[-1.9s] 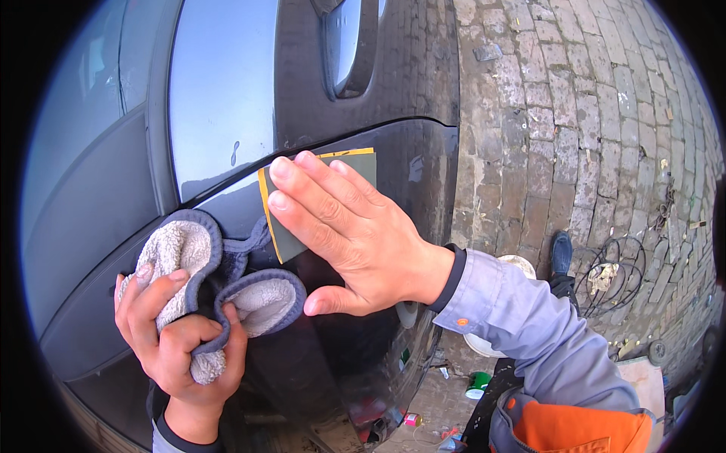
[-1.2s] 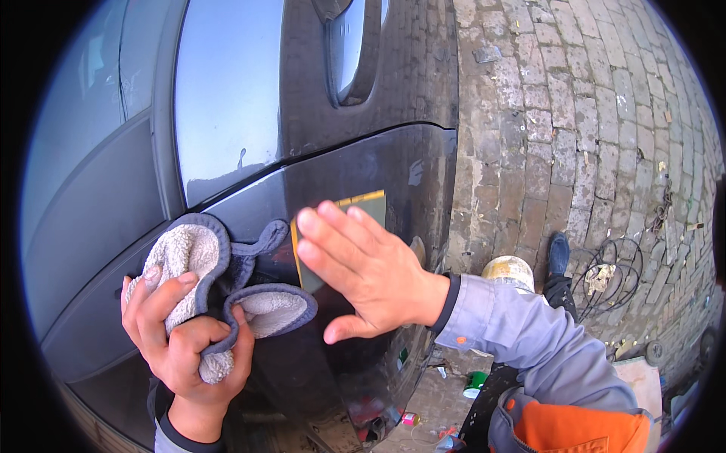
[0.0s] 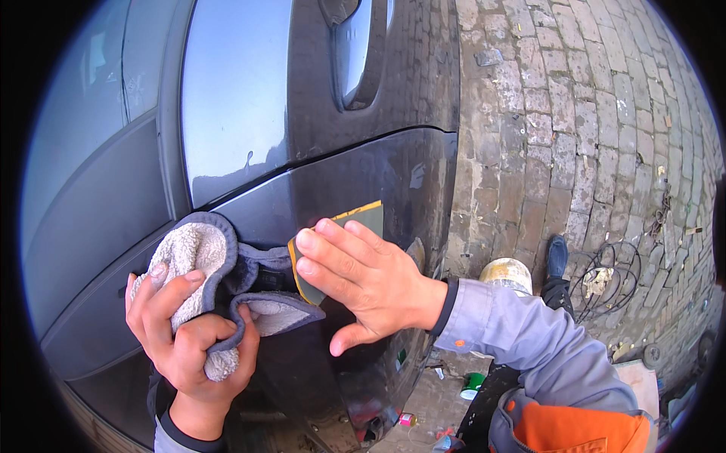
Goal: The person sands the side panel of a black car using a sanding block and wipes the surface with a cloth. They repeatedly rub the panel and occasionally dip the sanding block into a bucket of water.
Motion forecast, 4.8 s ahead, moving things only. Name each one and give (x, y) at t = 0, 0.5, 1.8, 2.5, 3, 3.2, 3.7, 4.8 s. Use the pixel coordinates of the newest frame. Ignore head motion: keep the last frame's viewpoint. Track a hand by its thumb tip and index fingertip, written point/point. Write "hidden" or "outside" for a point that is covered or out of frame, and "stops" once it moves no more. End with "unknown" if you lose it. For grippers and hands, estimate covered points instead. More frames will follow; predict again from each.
grey-green sandpaper with yellow edge: (337, 251) (337, 272) (334, 207) (375, 213) (365, 188) (347, 191) (379, 176) (332, 193)
right hand: (323, 362)/(281, 251) (335, 375)/(301, 286) (314, 318)/(300, 200) (329, 312)/(327, 194) (348, 291)/(321, 185) (342, 285)/(308, 186) (349, 261)/(323, 172) (338, 283)/(301, 193)

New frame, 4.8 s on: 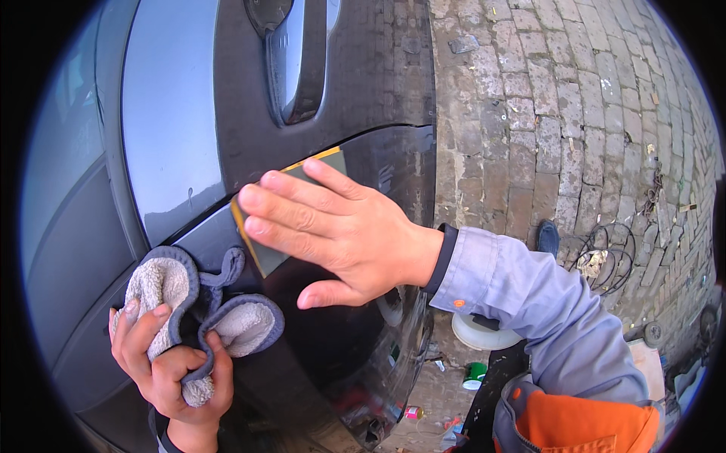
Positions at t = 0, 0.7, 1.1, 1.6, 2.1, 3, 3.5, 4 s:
grey cloth with blue trim: (191, 313) (189, 307) (195, 297) (200, 293) (198, 290) (197, 287) (197, 288) hidden
grey-green sandpaper with yellow edge: (290, 211) (331, 295) (354, 337) (357, 159) (343, 298) (313, 265) (319, 307) (318, 333)
left hand: (193, 339)/(187, 360) (198, 331)/(188, 352) (204, 320)/(194, 339) (219, 311)/(203, 319) (213, 306)/(196, 310) (210, 309)/(196, 316) (213, 314)/(199, 322) unknown
right hand: (306, 302)/(258, 214) (324, 370)/(291, 311) (327, 390)/(315, 324) (380, 188)/(374, 170) (355, 288)/(381, 255) (283, 345)/(296, 240) (293, 393)/(299, 298) (285, 402)/(285, 296)

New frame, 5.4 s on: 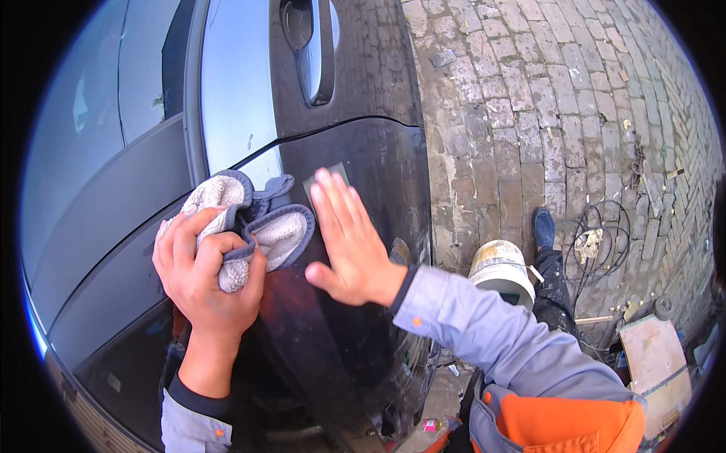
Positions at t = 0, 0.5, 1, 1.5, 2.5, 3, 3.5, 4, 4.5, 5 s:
grey cloth with blue trim: (238, 224) (234, 222) (237, 222) (238, 220) (241, 218) (242, 218) (244, 218) (261, 223) (310, 404) (311, 440)
grey-green sandpaper with yellow edge: (334, 199) (333, 158) (343, 157) (351, 196) (368, 303) (352, 307) (350, 300) (368, 372) (370, 388) (376, 394)
left hand: (244, 249)/(233, 249) (244, 246)/(233, 248) (245, 246)/(234, 248) (244, 243)/(233, 245) (242, 239)/(231, 242) (245, 239)/(235, 239) (248, 239)/(238, 236) (240, 231)/(266, 203) (319, 417)/(324, 419) (321, 448)/(324, 448)
right hand: (305, 273)/(321, 194) (304, 233)/(327, 157) (317, 233)/(339, 160) (325, 263)/(344, 184) (345, 363)/(353, 298) (327, 379)/(332, 299) (320, 375)/(325, 289) (356, 422)/(361, 377) (352, 419)/(369, 375) (355, 416)/(377, 386)

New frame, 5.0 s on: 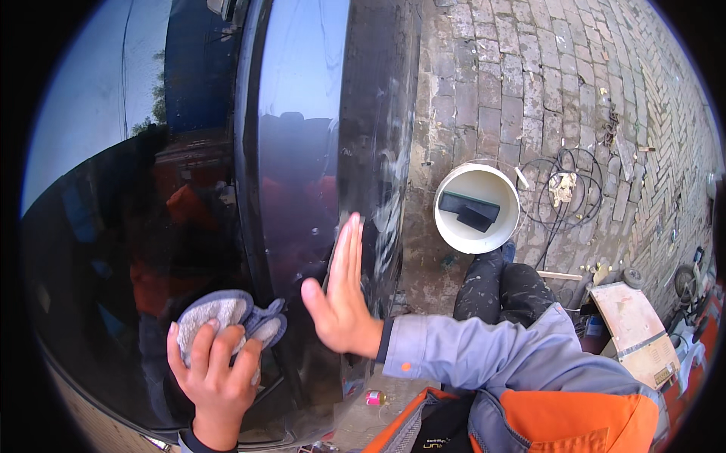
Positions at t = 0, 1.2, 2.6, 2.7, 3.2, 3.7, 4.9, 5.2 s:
grey cloth with blue trim: (227, 326) (253, 309) (271, 365) (269, 363) (270, 364) (274, 365) (290, 401) (292, 398)
grey-green sandpaper with yellow edge: (346, 247) (333, 338) (330, 358) (325, 342) (329, 351) (343, 378) (344, 378) (341, 366)
left hand: (244, 348)/(249, 345) (258, 334)/(267, 332) (290, 377)/(283, 386) (288, 376)/(282, 386) (289, 376)/(282, 385) (292, 377)/(284, 386) (308, 412)/(311, 410) (305, 410)/(313, 407)
right hand: (307, 288)/(349, 236) (312, 357)/(334, 323) (325, 382)/(330, 359) (323, 375)/(333, 352) (320, 379)/(331, 353) (325, 408)/(341, 377) (323, 405)/(342, 377) (321, 402)/(341, 371)

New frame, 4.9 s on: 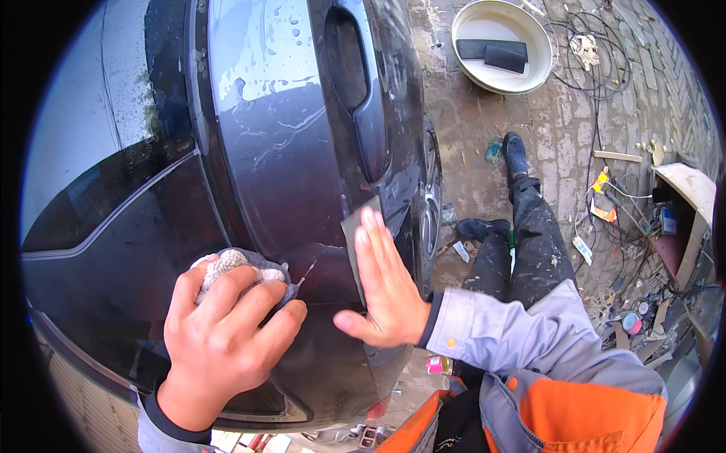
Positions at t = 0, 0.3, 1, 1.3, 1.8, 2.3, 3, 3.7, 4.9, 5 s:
grey cloth with blue trim: (238, 279) (244, 269) stops
grey-green sandpaper with yellow edge: (365, 243) (358, 217) (381, 241) (372, 279) (384, 240) (393, 222) (361, 236) (361, 245) (354, 246) (354, 237)
left hand: (283, 314)/(289, 308) (280, 314)/(292, 298) (274, 314)/(292, 294) stops
right hand: (334, 322)/(360, 233) (329, 315)/(356, 223) (337, 326)/(379, 230) (338, 350)/(375, 257) (348, 311)/(388, 228) (350, 295)/(397, 208) (338, 326)/(360, 229) (338, 337)/(358, 245) (339, 333)/(355, 245) (337, 330)/(354, 238)

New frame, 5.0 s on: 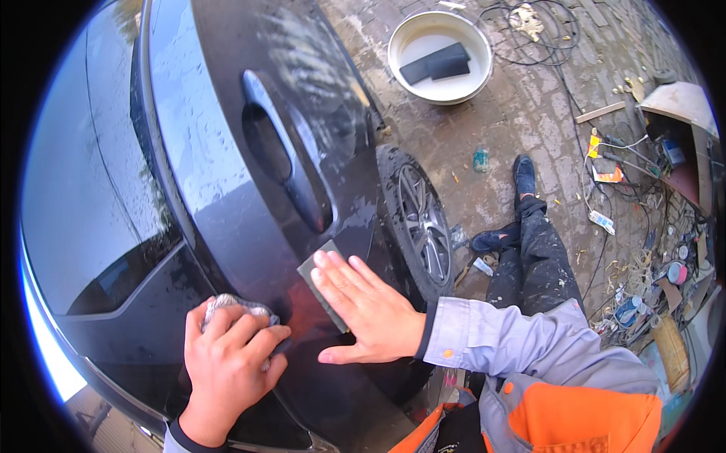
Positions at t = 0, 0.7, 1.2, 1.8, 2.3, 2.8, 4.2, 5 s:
grey cloth with blue trim: (238, 319) (241, 319) (240, 318) (238, 316) (235, 316) (237, 316) (313, 315) (455, 98)
grey-green sandpaper with yellow edge: (329, 283) (333, 294) (324, 283) (353, 322) (352, 313) (354, 290) (443, 177) (553, 109)
left hand: (275, 349)/(278, 335) (270, 353)/(279, 334) (274, 349)/(279, 334) (273, 350)/(279, 333) (271, 349)/(278, 333) (270, 349)/(277, 333) (353, 303)/(351, 293) (452, 84)/(448, 82)
right hand: (333, 366)/(328, 284) (339, 377)/(326, 291) (339, 370)/(327, 288) (346, 381)/(334, 303) (342, 374)/(340, 294) (340, 371)/(352, 293) (453, 190)/(438, 164) (556, 99)/(548, 96)

